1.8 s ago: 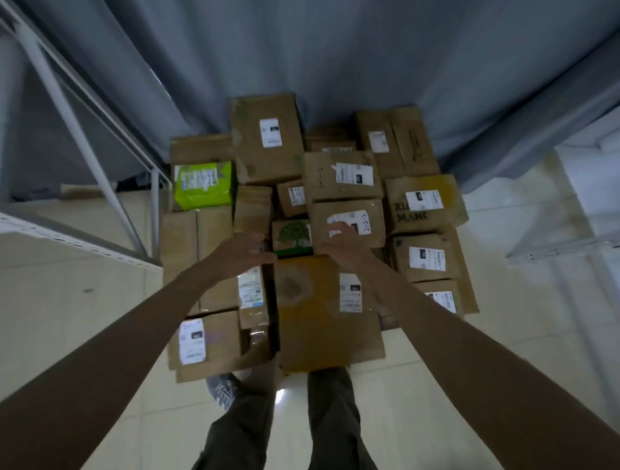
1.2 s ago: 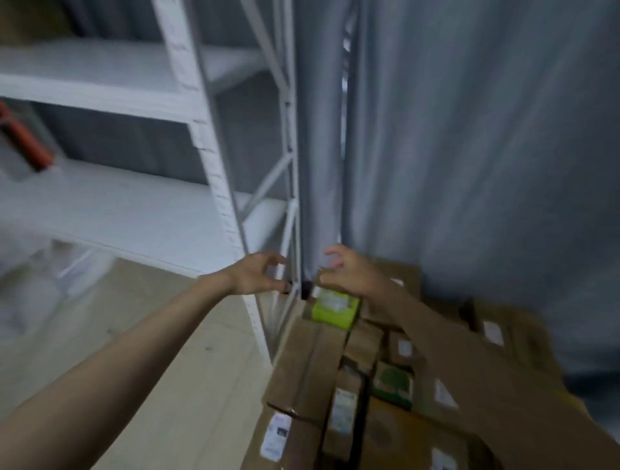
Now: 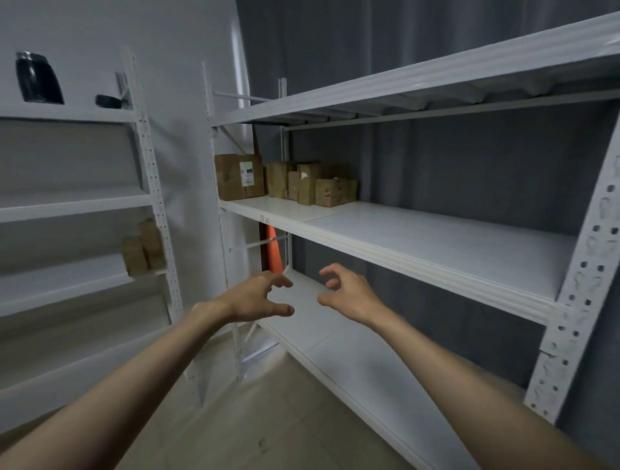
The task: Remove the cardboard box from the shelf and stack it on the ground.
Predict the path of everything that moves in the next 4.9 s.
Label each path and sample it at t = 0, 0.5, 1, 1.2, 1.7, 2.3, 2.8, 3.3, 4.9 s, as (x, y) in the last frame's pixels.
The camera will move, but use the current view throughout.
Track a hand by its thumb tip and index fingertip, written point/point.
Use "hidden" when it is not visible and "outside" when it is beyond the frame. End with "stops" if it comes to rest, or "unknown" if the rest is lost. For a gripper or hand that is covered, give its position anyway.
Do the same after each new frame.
long narrow cardboard box with yellowish tape: (311, 183) (311, 183) (311, 183) (311, 183) (311, 183) (311, 178) (299, 184) (269, 192) outside
left hand: (294, 309)/(292, 282) (294, 249)/(293, 231) (288, 229)/(285, 216) (293, 218)/(290, 207) (309, 197)/(302, 187) (312, 192)/(298, 183) (302, 192)/(283, 187) (268, 204)/(249, 203) outside
right hand: (317, 296)/(321, 271) (314, 239)/(318, 224) (311, 223)/(312, 213) (314, 216)/(316, 207) (316, 202)/(320, 194) (312, 202)/(318, 196) (308, 204)/(312, 198) (285, 221)/(289, 213) unknown

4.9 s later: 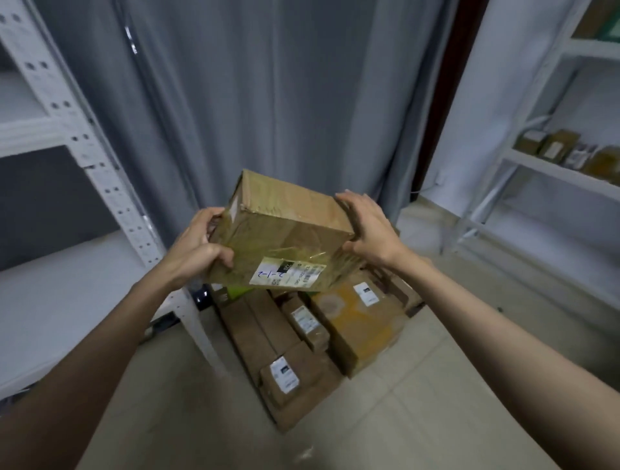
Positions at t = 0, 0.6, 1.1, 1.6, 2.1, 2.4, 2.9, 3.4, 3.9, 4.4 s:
long narrow cardboard box with yellowish tape: (283, 235) (400, 195) (419, 200) (405, 227) (394, 244) (390, 243) (370, 241) (361, 252) (365, 238) (365, 238)
left hand: (232, 261)/(232, 215) (365, 194)/(349, 174) unknown
right hand: (343, 248)/(339, 196) (439, 223)/(448, 193) (430, 207)/(451, 199) (406, 231)/(423, 223) (398, 256)/(408, 247) (395, 257)/(404, 248) (372, 255)/(382, 247) (363, 266)/(375, 256) (368, 248)/(368, 243) (349, 216)/(342, 210)

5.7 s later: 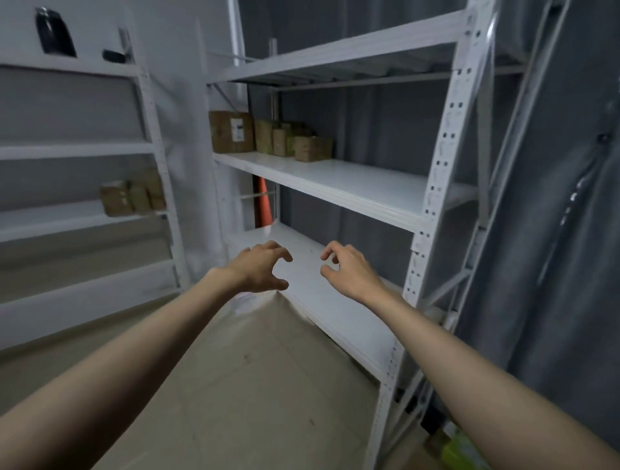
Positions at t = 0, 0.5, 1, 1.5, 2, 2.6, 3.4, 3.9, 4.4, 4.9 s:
small cardboard box with red markings and white label: (313, 148) (313, 148) (313, 148) (313, 148) (313, 148) (308, 149) (345, 153) (369, 168) (356, 173) (377, 250)
left hand: (287, 283)/(290, 258) (247, 241)/(250, 225) (252, 185)/(252, 172) (272, 170)/(270, 155) (287, 157)/(287, 144) (298, 148)/(296, 142) (333, 134)/(341, 143) (362, 158)/(362, 159) (338, 167)/(354, 176) (391, 250)/(405, 250)
right hand: (323, 265)/(323, 258) (277, 226)/(280, 217) (291, 176)/(293, 169) (298, 168)/(301, 162) (299, 155)/(306, 149) (299, 152)/(306, 144) (329, 159)/(343, 146) (344, 180)/(367, 161) (344, 188)/(395, 179) (370, 264)/(396, 278)

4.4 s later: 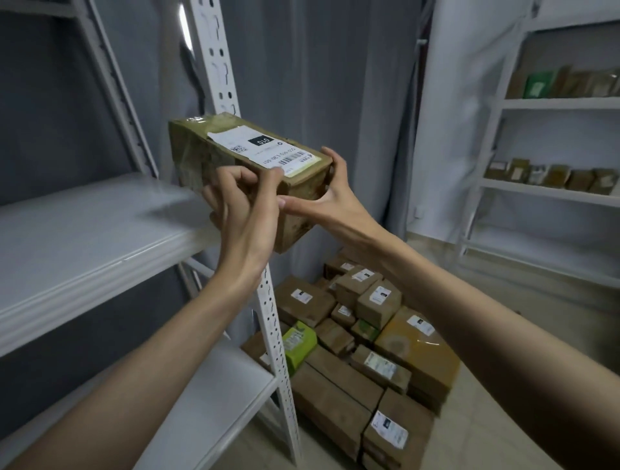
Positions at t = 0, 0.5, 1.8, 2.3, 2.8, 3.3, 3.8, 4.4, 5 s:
small cardboard box with red markings and white label: (254, 174) (409, 207) (446, 323) (452, 367) (431, 378) (419, 379) (418, 372) (429, 327) hidden
left hand: (278, 170)/(257, 181) (404, 200)/(388, 198) (425, 331)/(421, 328) (435, 372)/(427, 371) (416, 384)/(412, 382) (405, 383)/(394, 373) (404, 374)/(397, 371) (370, 307)/(362, 307) (289, 258)/(273, 251)
right hand: (276, 205)/(322, 148) (417, 220)/(466, 190) (451, 338)/(476, 323) (462, 386)/(479, 372) (445, 400)/(456, 385) (430, 412)/(438, 396) (425, 389)/(426, 382) (393, 300)/(384, 290) (304, 254)/(288, 251)

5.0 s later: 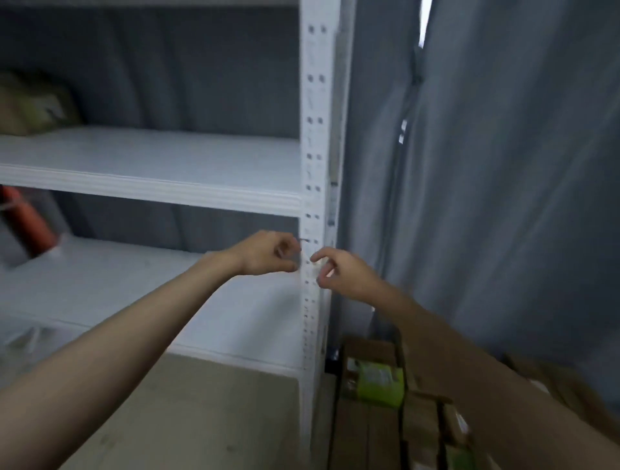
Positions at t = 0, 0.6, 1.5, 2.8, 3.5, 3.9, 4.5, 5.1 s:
left hand: (295, 268)/(296, 253) outside/(3, 210) outside outside outside outside outside (11, 215)/(74, 210)
right hand: (322, 280)/(313, 265) (71, 215)/(58, 203) outside outside outside outside outside/(50, 129) (59, 249)/(125, 256)

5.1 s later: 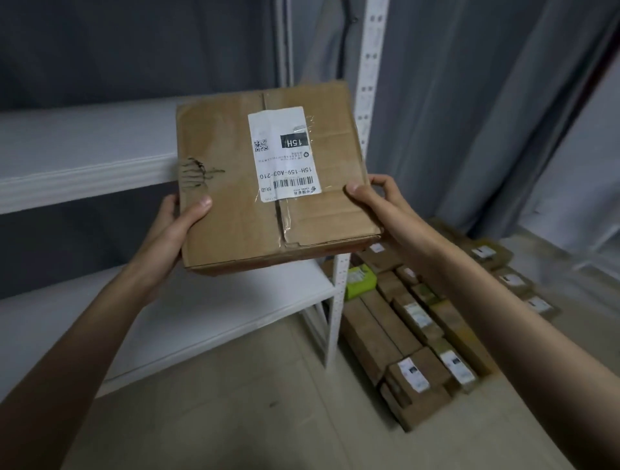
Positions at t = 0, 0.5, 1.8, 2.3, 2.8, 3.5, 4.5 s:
square flat cardboard box with 15H label: (274, 176) (584, 180) (607, 149) outside (610, 164) (527, 255) (481, 302)
left hand: (208, 197)/(202, 190) (461, 187)/(432, 180) (542, 155)/(526, 163) (565, 148)/(541, 157) (560, 177)/(530, 188) (512, 271)/(500, 275) (490, 323)/(469, 315)
right hand: (348, 183)/(355, 185) outside/(600, 202) outside outside (613, 179)/(599, 183) (552, 258)/(547, 263) (511, 309)/(507, 306)

